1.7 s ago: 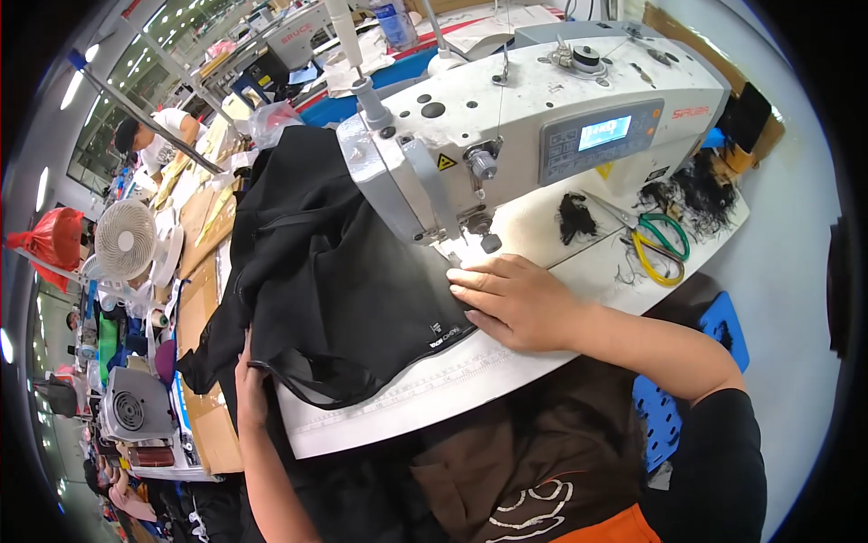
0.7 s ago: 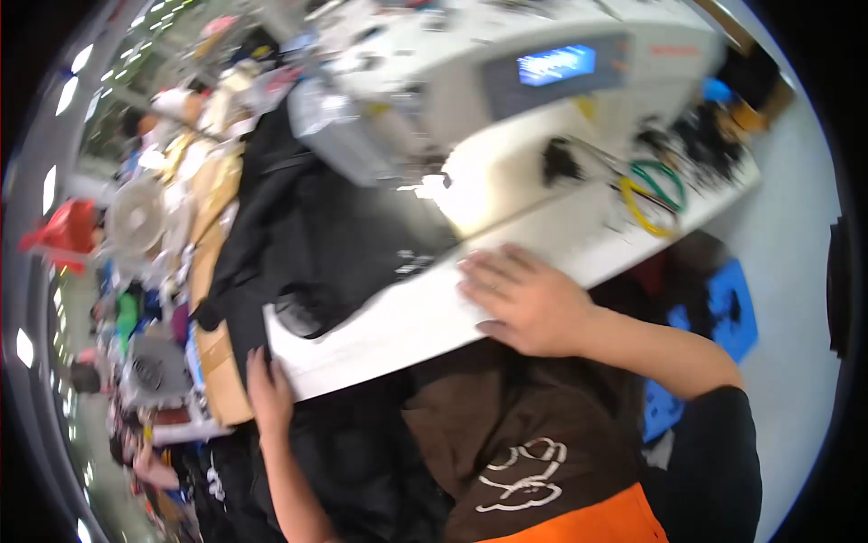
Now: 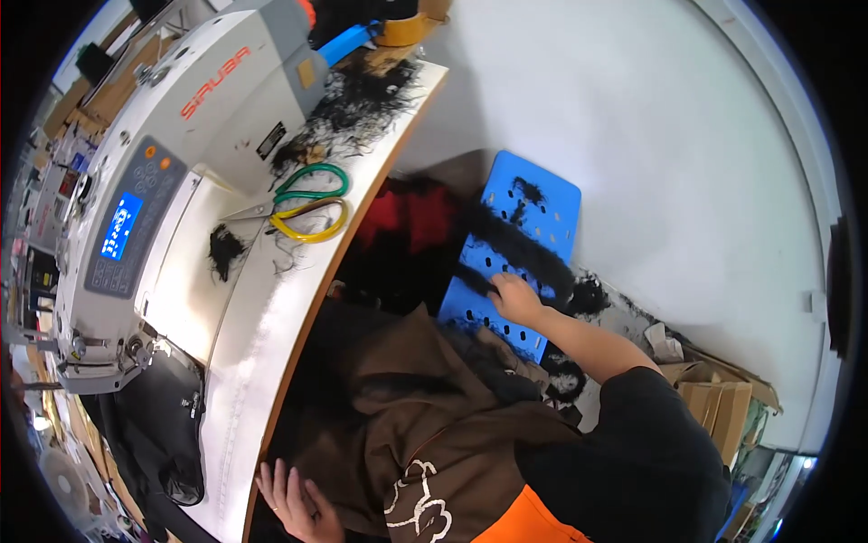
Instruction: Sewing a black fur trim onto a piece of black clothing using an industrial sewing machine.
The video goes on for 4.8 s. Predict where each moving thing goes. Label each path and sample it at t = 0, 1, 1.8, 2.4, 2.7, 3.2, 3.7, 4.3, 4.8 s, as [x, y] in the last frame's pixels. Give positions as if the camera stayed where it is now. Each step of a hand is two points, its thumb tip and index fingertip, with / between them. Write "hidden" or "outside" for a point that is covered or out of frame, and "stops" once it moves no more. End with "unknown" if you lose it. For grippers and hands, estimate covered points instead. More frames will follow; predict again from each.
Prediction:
black fur trim strip: [472, 278] [363, 440] [346, 512] [342, 462] [356, 426] [354, 398] [303, 355] [263, 357] [297, 367]
scissors with green and yellow handles: [287, 206] [287, 206] [287, 206] [287, 206] [287, 206] [287, 206] [297, 212] [367, 338] [312, 244]
left hand: [300, 486]/[290, 471] outside [344, 531]/[315, 503] [289, 516]/[263, 505] [361, 443]/[357, 433] [354, 404]/[346, 384] [302, 370]/[308, 365] [268, 365]/[266, 363] [285, 362]/[274, 354]
right hand: [490, 294]/[493, 281] [465, 297]/[465, 297] [353, 516]/[340, 503] [399, 419]/[388, 409] [380, 412]/[370, 401] [361, 384]/[353, 385] [328, 209]/[301, 187] [378, 362]/[348, 342] [324, 256]/[297, 228]

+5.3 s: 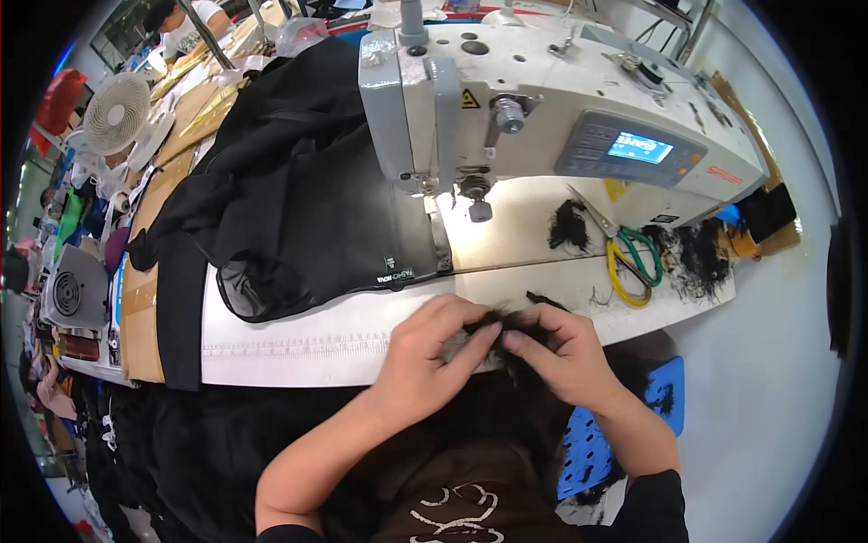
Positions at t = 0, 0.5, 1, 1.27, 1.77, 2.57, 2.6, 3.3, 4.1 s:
black garment: [292, 190] [293, 173] [300, 163] [297, 166] stops
black fur trim strip: [509, 356] [516, 324] [513, 324] [510, 321] [512, 328] [508, 325] [509, 326] [498, 325] [500, 319]
left hand: [488, 331]/[485, 311] [414, 268]/[419, 244] [417, 254]/[418, 237] [416, 263]/[417, 246] [416, 262]/[415, 254] [412, 258]/[413, 247] [411, 259]/[413, 249] [411, 251]/[404, 247] [415, 256]/[411, 246]
right hand: [512, 338]/[504, 321] [498, 266]/[486, 246] [484, 267]/[483, 258] [474, 266]/[471, 249] [483, 267]/[480, 247] [488, 264]/[483, 252] [487, 262]/[482, 251] [483, 267]/[465, 247] [483, 254]/[462, 244]

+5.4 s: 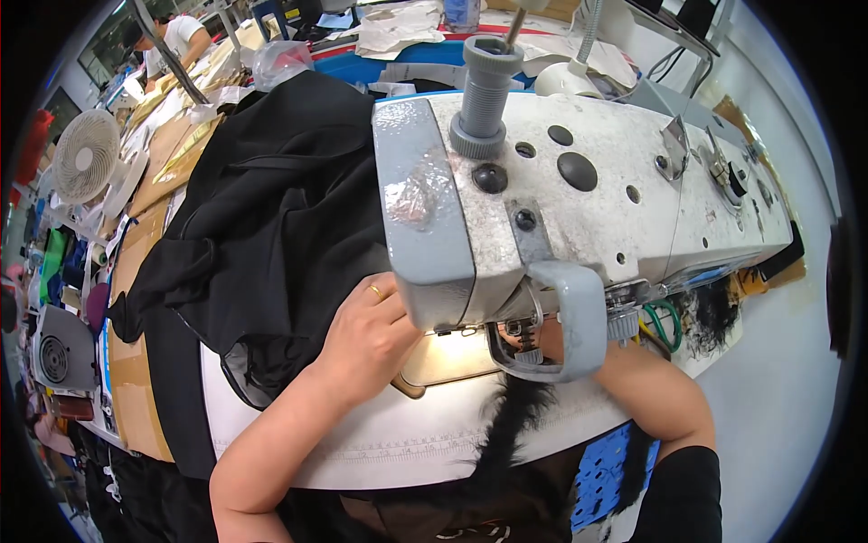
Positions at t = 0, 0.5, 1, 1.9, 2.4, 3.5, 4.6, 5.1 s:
black fur trim strip: [513, 417] [522, 405] stops
left hand: [416, 332]/[428, 318] [413, 332]/[416, 324] [424, 329]/[411, 328] [436, 327]/[418, 333] [425, 344]/[434, 328] [436, 356]/[426, 336] [441, 343]/[424, 326] [441, 342]/[425, 326]
right hand: [507, 344]/[499, 314] [504, 322]/[498, 308] [505, 324]/[503, 287] [495, 318]/[492, 285] [501, 321]/[496, 301] [514, 321]/[506, 313] [518, 321]/[514, 315] [518, 317]/[511, 307]

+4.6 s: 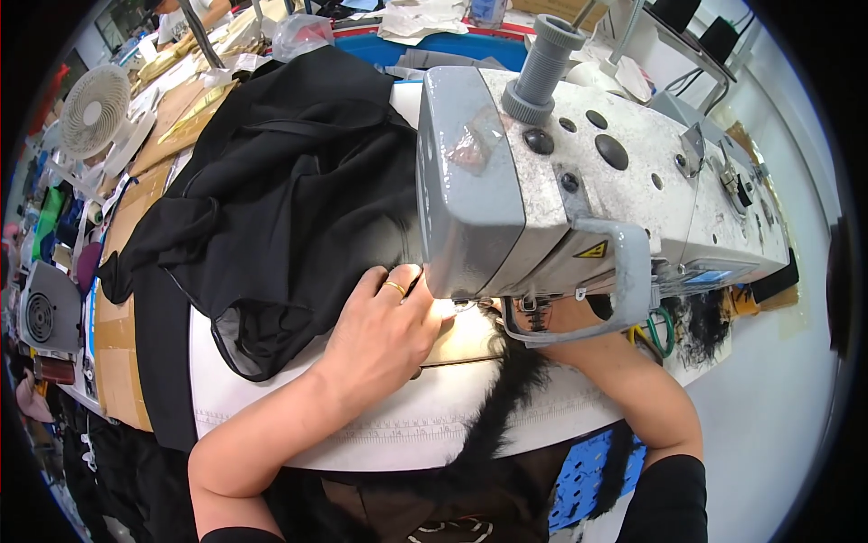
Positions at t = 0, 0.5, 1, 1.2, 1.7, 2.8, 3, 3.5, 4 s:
black garment: [287, 204] [291, 203] [294, 206] [289, 207] [290, 210] [293, 206] [276, 202] stops
black fur trim strip: [510, 391] [513, 392] [512, 392] [513, 387] [533, 407] [523, 413] [511, 398] stops
left hand: [439, 327]/[423, 309] [440, 325]/[424, 308] [438, 318]/[423, 308] [438, 317]/[424, 307] [440, 331]/[430, 318] [431, 335]/[441, 317] [423, 320]/[427, 308] [430, 305]/[429, 295] [412, 336]/[423, 314]
right hand: [516, 313]/[513, 307] [516, 309]/[510, 299] [514, 305]/[509, 298] [521, 301]/[516, 293] [495, 330]/[487, 313] [489, 330]/[468, 312] [495, 320]/[482, 305] [489, 326]/[485, 312] [495, 326]/[492, 315]

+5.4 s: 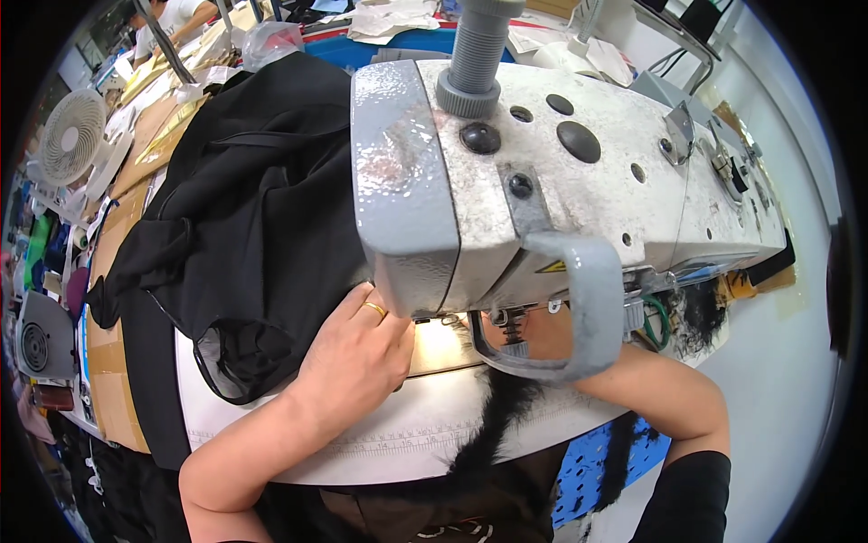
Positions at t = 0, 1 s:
right hand: [494, 328]/[476, 315] [480, 314]/[484, 305]

